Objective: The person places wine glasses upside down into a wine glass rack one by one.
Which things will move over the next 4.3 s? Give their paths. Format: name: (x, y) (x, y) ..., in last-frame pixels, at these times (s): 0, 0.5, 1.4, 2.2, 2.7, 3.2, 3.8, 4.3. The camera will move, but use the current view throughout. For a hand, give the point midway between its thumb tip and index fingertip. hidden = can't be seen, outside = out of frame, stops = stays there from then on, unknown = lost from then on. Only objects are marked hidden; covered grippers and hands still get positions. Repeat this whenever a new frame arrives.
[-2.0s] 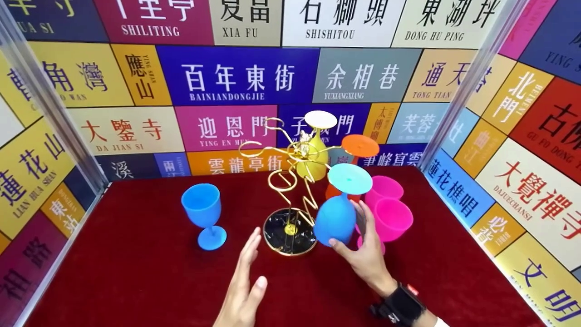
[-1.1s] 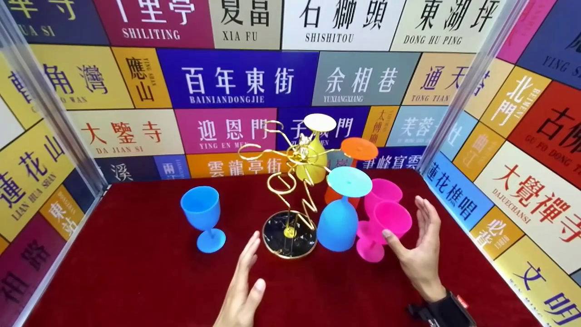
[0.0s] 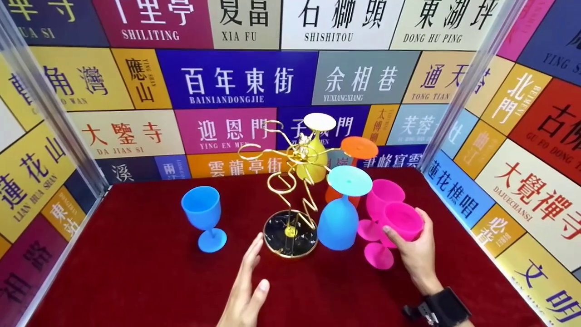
pink plastic wine glass: (397, 227) (405, 235) (371, 243) (327, 264) (310, 275) (302, 282) (295, 277) (283, 267)
left hand: (270, 256) (272, 257) (285, 265) (300, 260) (306, 256) (310, 264) (309, 263) (292, 251)
right hand: (406, 213) (417, 219) (381, 227) (336, 246) (315, 259) (311, 265) (331, 249) (305, 268)

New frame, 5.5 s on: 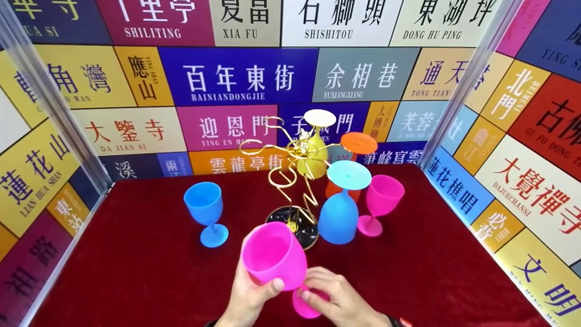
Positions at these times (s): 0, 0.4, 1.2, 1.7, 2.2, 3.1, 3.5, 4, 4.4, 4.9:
pink plastic wine glass: (279, 263) (282, 263) (293, 275) (292, 277) (292, 284) (293, 283) (294, 283) (289, 273) (284, 264) (278, 261)
left hand: (280, 246) (271, 245) (257, 249) (271, 260) (286, 268) (307, 275) (308, 279) (303, 271) (295, 263) (289, 261)
right hand: (306, 288) (320, 278) (338, 267) (342, 259) (340, 255) (327, 251) (323, 251) (308, 251) (310, 248) (319, 247)

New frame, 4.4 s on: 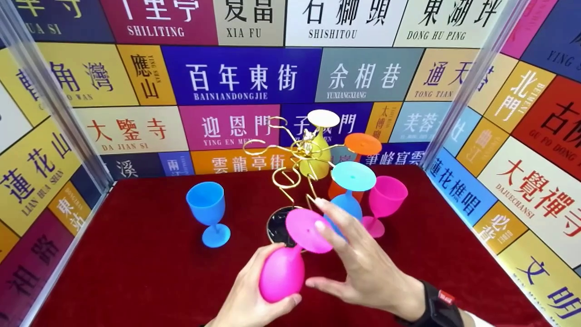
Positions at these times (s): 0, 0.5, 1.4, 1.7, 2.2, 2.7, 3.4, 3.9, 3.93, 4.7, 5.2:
pink plastic wine glass: (288, 265) (281, 262) (250, 231) (248, 216) (250, 194) (261, 187) (285, 185) (285, 192) (285, 192) (287, 205) (286, 211)
left hand: (298, 264) (292, 262) (262, 230) (259, 213) (261, 192) (272, 184) (294, 184) (294, 191) (293, 192) (297, 203) (296, 209)
right hand: (315, 249) (323, 249) (321, 272) (319, 285) (321, 291) stops

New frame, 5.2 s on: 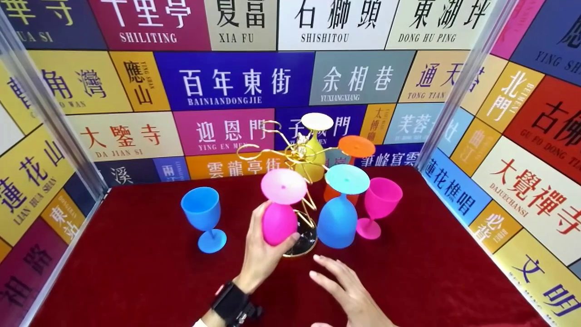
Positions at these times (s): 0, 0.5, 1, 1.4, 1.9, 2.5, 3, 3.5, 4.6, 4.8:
pink plastic wine glass: (281, 215) (278, 216) (277, 220) (277, 220) (277, 220) (277, 220) (277, 220) (277, 220) (308, 227) (326, 221)
gold wire wine glass rack: (304, 193) (304, 193) (304, 193) (304, 193) (304, 193) (302, 193) (301, 194) (301, 197) (285, 192) (293, 191)
blue plastic wine glass: (339, 213) (339, 213) (339, 213) (339, 213) (339, 213) (339, 213) (339, 213) (339, 213) (349, 202) (354, 197)
left hand: (291, 213) (288, 213) (280, 223) (279, 248) (272, 281) (268, 293) (262, 294) (259, 293) (255, 288) (253, 286)
right hand: (317, 294) (316, 295) (318, 295) (326, 284) (333, 226) (315, 134) (300, 142) (303, 144) (312, 142) (313, 142)

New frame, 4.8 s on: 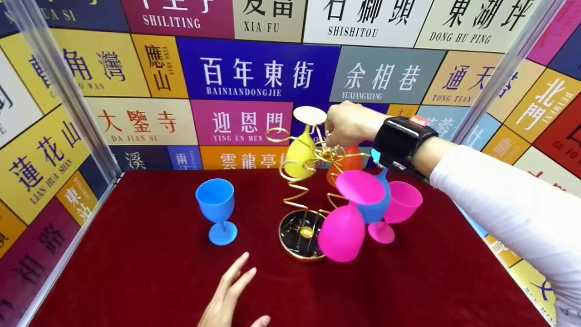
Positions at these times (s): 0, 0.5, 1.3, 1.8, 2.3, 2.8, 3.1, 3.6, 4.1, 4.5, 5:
pink plastic wine glass: (346, 224) (364, 210) (369, 182) stops
blue plastic wine glass: (378, 201) (357, 176) (338, 159) (338, 155) stops
left hand: (268, 286) (266, 283) (267, 282) (268, 282) (272, 283) (274, 282) (271, 269) (238, 222) (221, 188) stops
right hand: (337, 140) (337, 138) (340, 132) (338, 133) (332, 116) (382, 182) (370, 240) (362, 274) (358, 284) stops

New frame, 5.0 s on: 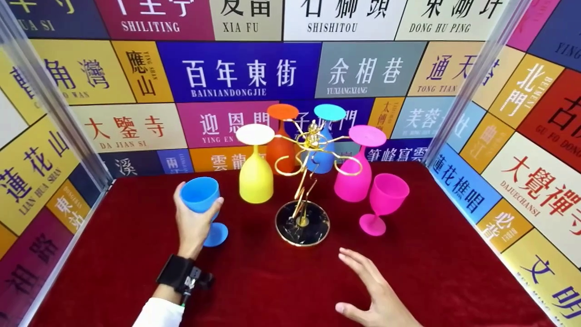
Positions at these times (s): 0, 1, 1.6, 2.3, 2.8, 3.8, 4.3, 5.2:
blue plastic wine glass: (202, 203) (234, 222) (287, 247) (309, 265) (305, 266) (309, 257) (306, 256) (292, 255)
left hand: (209, 186) (242, 206) (296, 233) (317, 248) (314, 249) (275, 250) (269, 254) (280, 255)
right hand: (343, 276) (336, 270) (330, 270) (315, 282) (315, 293) (345, 259) (352, 242) (341, 216)

